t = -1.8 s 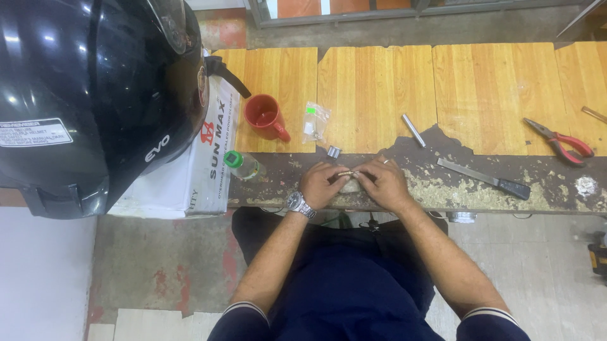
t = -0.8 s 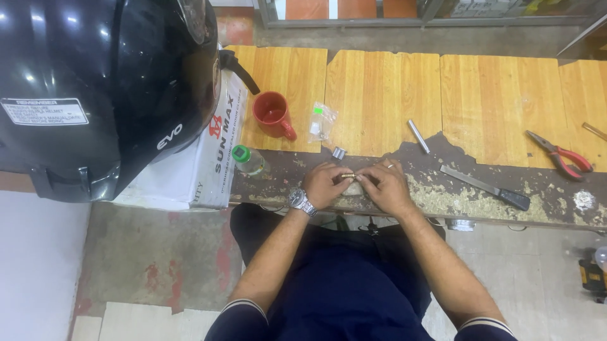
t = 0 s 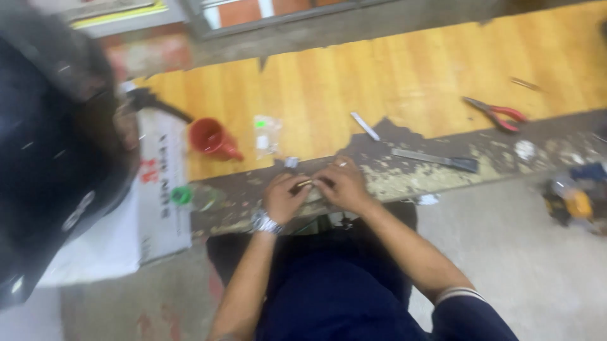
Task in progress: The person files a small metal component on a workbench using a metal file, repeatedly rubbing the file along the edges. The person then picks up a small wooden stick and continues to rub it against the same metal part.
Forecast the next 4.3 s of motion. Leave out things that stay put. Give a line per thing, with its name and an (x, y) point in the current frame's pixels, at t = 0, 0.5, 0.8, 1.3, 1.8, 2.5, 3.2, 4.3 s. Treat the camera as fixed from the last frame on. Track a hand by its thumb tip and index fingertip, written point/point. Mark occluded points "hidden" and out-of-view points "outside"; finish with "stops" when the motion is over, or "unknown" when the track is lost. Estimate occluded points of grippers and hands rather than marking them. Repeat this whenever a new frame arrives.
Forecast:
small brass lock cylinder plug: (304, 183) (305, 183) (306, 182) (306, 182) (314, 172) (331, 192) stops
flat dark block with a pale end: (311, 191) (311, 191) (311, 191) (311, 191) (311, 191) (332, 183) stops
left hand: (307, 185)/(308, 178) (310, 187)/(309, 179) (310, 184)/(309, 176) (309, 189)/(307, 176) (308, 191)/(296, 165) (315, 195)/(312, 179) (320, 199)/(317, 180) (321, 193)/(311, 172)
right hand: (316, 183)/(314, 178) (316, 184)/(315, 180) (317, 181)/(315, 177) (316, 182)/(315, 179) (326, 173)/(323, 171) (340, 194)/(339, 191) (341, 193)/(340, 188) (542, 102)/(551, 93)

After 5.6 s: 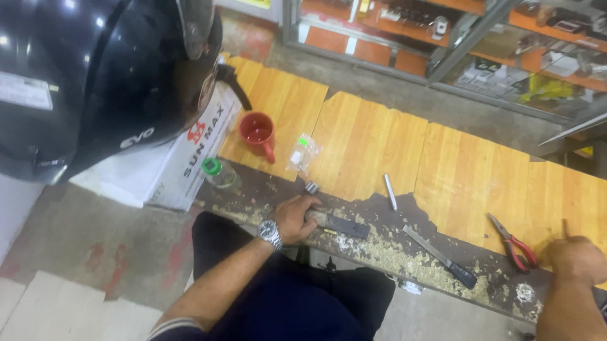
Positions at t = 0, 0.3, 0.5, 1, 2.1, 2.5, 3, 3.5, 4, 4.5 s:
small stick-like tool with an amber handle: (565, 230) (571, 244) (457, 272) (410, 262) (394, 247) (396, 245) (396, 256) (365, 259) (356, 252) (351, 253)
right hand: (562, 252)/(567, 252) (550, 241)/(549, 242) (438, 261)/(440, 264) (398, 253)/(395, 250) (390, 235)/(389, 228) (394, 237)/(391, 229) (391, 242)/(384, 237) (356, 245)/(354, 240) (343, 244)/(345, 238) (339, 242)/(342, 239)

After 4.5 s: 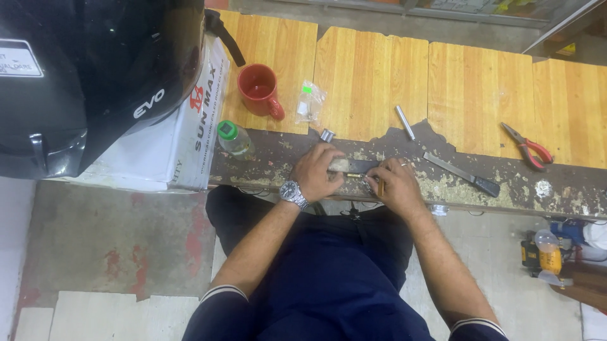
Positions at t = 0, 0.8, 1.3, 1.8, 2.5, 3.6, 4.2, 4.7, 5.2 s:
small brass lock cylinder plug: (354, 175) (345, 177) (340, 177) stops
small stick-like tool with an amber handle: (381, 188) (375, 189) (370, 189) (367, 191) (367, 192) (370, 195) (371, 187) (372, 181) (376, 183)
left hand: (340, 173)/(343, 154) (347, 183)/(349, 170) (343, 183)/(345, 174) (341, 184)/(344, 173) stops
right hand: (367, 180)/(370, 177) (360, 182)/(361, 179) (356, 182)/(357, 179) (354, 181)/(355, 178) (353, 181)/(354, 178) (354, 182)/(353, 178) (353, 181)/(352, 177) (353, 176)/(351, 173) (358, 174)/(356, 171)

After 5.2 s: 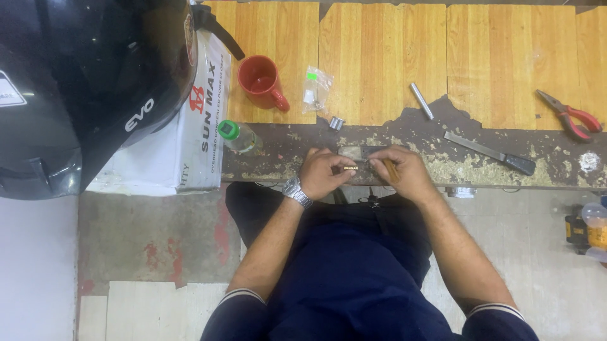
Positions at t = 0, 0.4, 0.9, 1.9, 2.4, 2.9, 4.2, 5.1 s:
small stick-like tool with an amber handle: (391, 170) (397, 169) (397, 158) (382, 169) (381, 169) (379, 168) (373, 167) (383, 165)
small silver key: (366, 161) (374, 150) (374, 150) (359, 164) (359, 166) (359, 165) (358, 163) (359, 172)
right hand: (372, 161)/(369, 159) (380, 158)/(383, 152) (380, 153)/(382, 146) (362, 166)/(360, 162) (362, 162)/(359, 158) (361, 164)/(359, 159) (354, 167)/(354, 161) (363, 168)/(361, 162)

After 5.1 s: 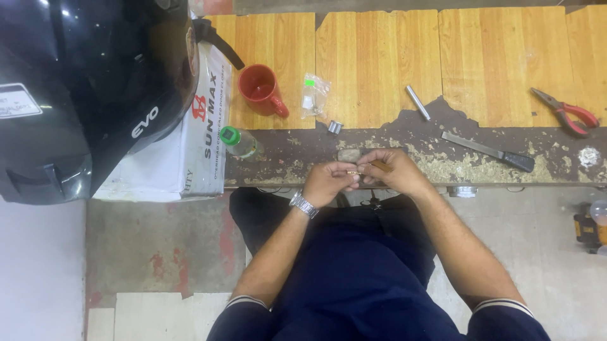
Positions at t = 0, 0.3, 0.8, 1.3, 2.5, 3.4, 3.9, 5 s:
small stick-like tool with an amber handle: (381, 166) (381, 169) (399, 169) (391, 181) (387, 185) stops
left hand: (357, 179)/(355, 168) (357, 176)/(356, 171) (349, 176)/(350, 173) (352, 177)/(352, 174) (351, 178)/(352, 175) (350, 180)/(353, 177) (342, 170)/(352, 177) (350, 181)/(353, 177)
right hand: (362, 169)/(360, 163) (361, 174)/(359, 168) (376, 167)/(369, 160) (368, 171)/(365, 177) (365, 173)/(364, 181) stops

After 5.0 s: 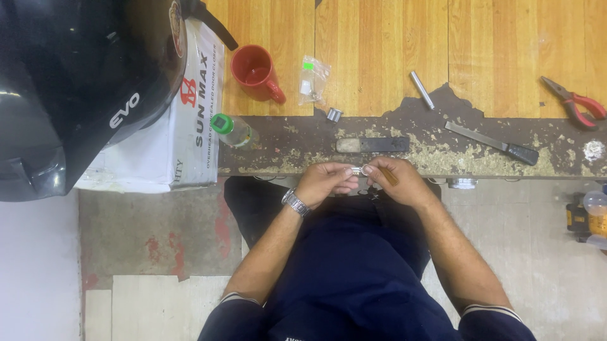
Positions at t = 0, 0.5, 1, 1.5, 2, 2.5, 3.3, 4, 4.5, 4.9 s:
small brass lock cylinder plug: (355, 170) (356, 172) (355, 173) (355, 173) (355, 172) (355, 173) (355, 171) (354, 169) (350, 173) (344, 182)
small stick-like tool with an amber handle: (389, 176) (389, 178) (389, 178) (389, 178) (387, 176) (388, 176) (388, 174) (405, 171) (400, 166) (410, 162)
small silver key: (364, 170) (365, 172) (364, 173) (363, 174) (363, 172) (364, 173) (364, 171) (363, 168) (359, 171) (354, 179)
left hand: (352, 172)/(354, 167) (352, 172)/(354, 167) (352, 175)/(354, 168) (352, 174)/(354, 168) (352, 173)/(353, 167) (352, 174)/(354, 168) (352, 172)/(353, 168) (351, 169)/(351, 166) (348, 174)/(348, 170) (343, 181)/(342, 178)
right hand: (367, 168)/(365, 175) (367, 169)/(365, 176) (366, 171)/(366, 179) (365, 173)/(366, 180) (364, 171)/(366, 178) (365, 171)/(367, 180) (366, 170)/(364, 172) (385, 163)/(380, 153) (378, 164)/(375, 157) (391, 160)/(382, 156)

